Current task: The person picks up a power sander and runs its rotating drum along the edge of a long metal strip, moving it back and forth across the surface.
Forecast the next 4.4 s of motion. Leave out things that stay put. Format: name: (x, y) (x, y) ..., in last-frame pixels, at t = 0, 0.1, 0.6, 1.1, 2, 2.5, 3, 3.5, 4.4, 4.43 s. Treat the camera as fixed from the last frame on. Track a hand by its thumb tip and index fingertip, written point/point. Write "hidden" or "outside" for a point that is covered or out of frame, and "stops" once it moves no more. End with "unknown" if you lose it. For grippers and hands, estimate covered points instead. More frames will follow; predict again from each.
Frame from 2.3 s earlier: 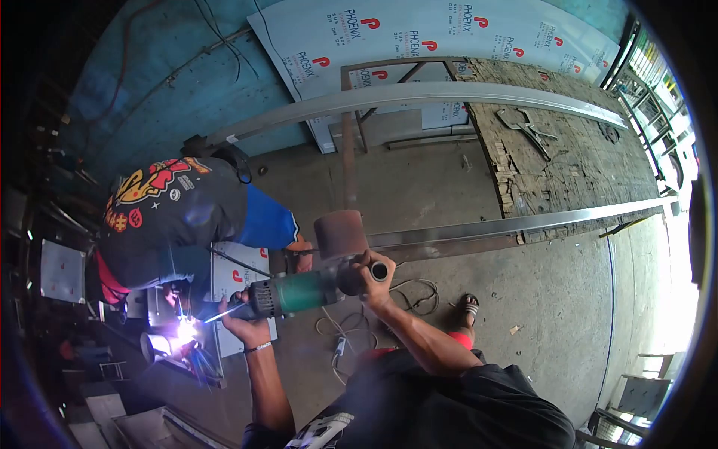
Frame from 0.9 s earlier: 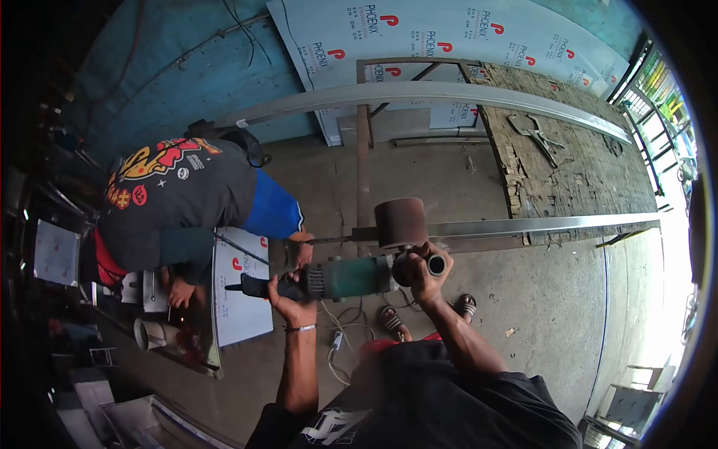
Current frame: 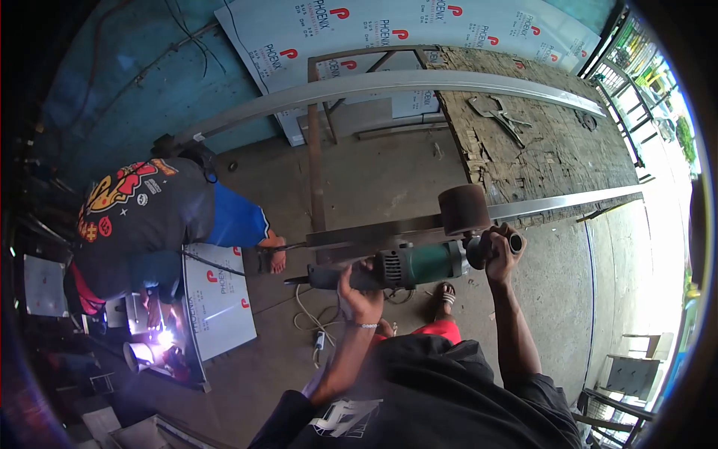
left hand: (341, 264)/(353, 264) (335, 264)/(348, 264) (224, 300)/(237, 301) (393, 257)/(401, 256) (338, 294)/(351, 292) (494, 239)/(499, 240) (505, 242)/(510, 242) (438, 259)/(448, 259) (443, 261)/(455, 261) (442, 260)/(455, 260)
right hand: (493, 231)/(495, 245) (487, 232)/(489, 247) (348, 262)/(362, 270) (529, 232)/(530, 242) (489, 240)/(494, 245) (586, 212)/(588, 221) (587, 218)/(588, 225) (554, 232)/(556, 237) stops

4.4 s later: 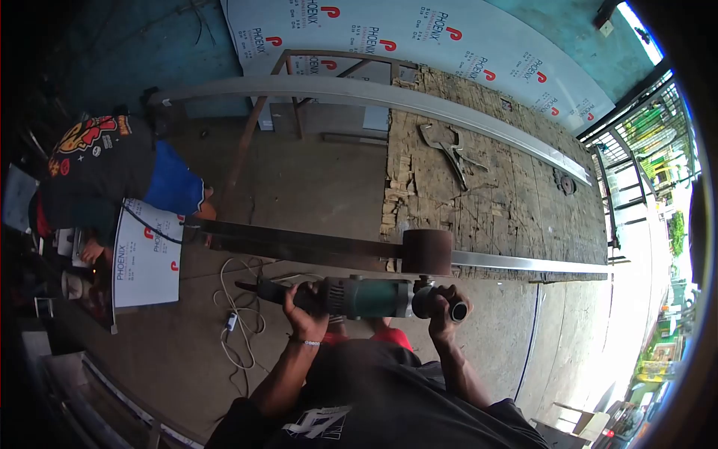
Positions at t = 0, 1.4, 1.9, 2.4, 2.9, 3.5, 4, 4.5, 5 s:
left hand: (293, 281)/(308, 286) (449, 288)/(459, 290) (380, 300)/(387, 295) (467, 290)/(466, 285) (551, 280)/(553, 280) (514, 307)/(515, 306) (570, 284)/(569, 285) (574, 286)/(574, 286) (561, 304)/(561, 303)
right hand: (440, 294)/(442, 296) (551, 294)/(549, 301) (513, 298)/(514, 301) (556, 289)/(555, 293) (606, 285)/(604, 290) (576, 294)/(575, 299) (610, 289)/(608, 294) (616, 289)/(613, 293) (602, 292)/(602, 295)

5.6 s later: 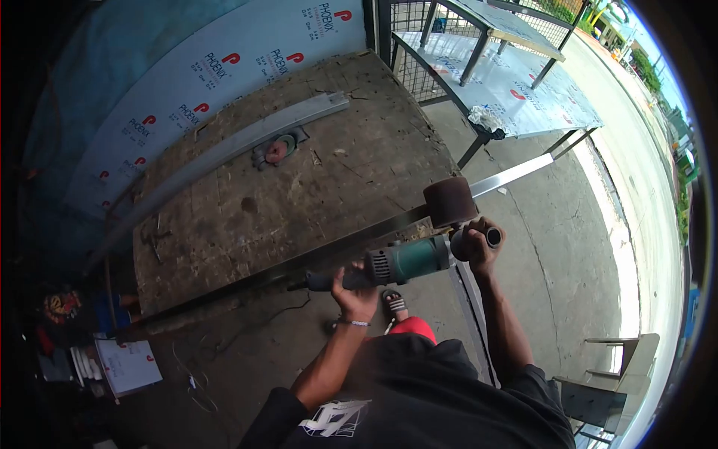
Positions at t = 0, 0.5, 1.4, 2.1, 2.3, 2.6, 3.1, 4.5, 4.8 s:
left hand: (337, 267)/(350, 265) (273, 308)/(285, 304) (439, 223)/(448, 222) (466, 219)/(474, 216) (423, 252)/(433, 247) (430, 252)/(440, 247) (505, 199)/(510, 197) (497, 205)/(503, 202) (431, 254)/(438, 250)
right hand: (470, 230)/(474, 237) (382, 265)/(393, 270) (546, 192)/(549, 201) (559, 181)/(562, 190) (533, 206)/(537, 215) (533, 201)/(538, 209) (581, 171)/(583, 178) (575, 165)/(578, 172) (530, 202)/(530, 204)

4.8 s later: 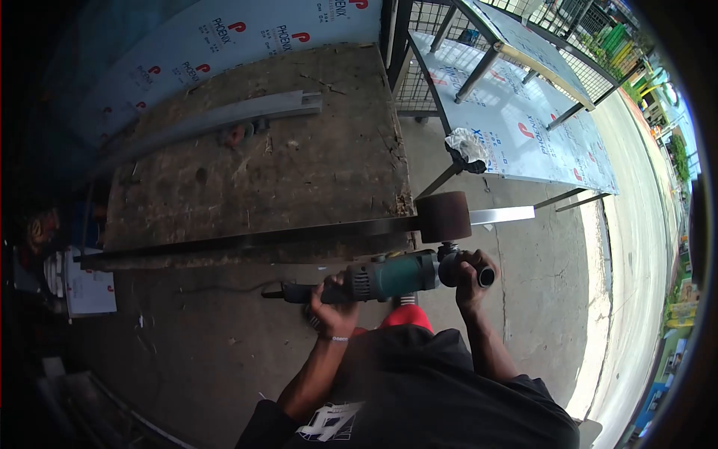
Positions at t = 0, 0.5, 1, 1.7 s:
left hand: (319, 281)/(331, 279) (168, 309)/(177, 307) (226, 283)/(238, 283) (120, 301)/(126, 299)
right hand: (462, 263)/(464, 264) (253, 290)/(267, 294) (355, 279)/(360, 290) (145, 278)/(152, 284)

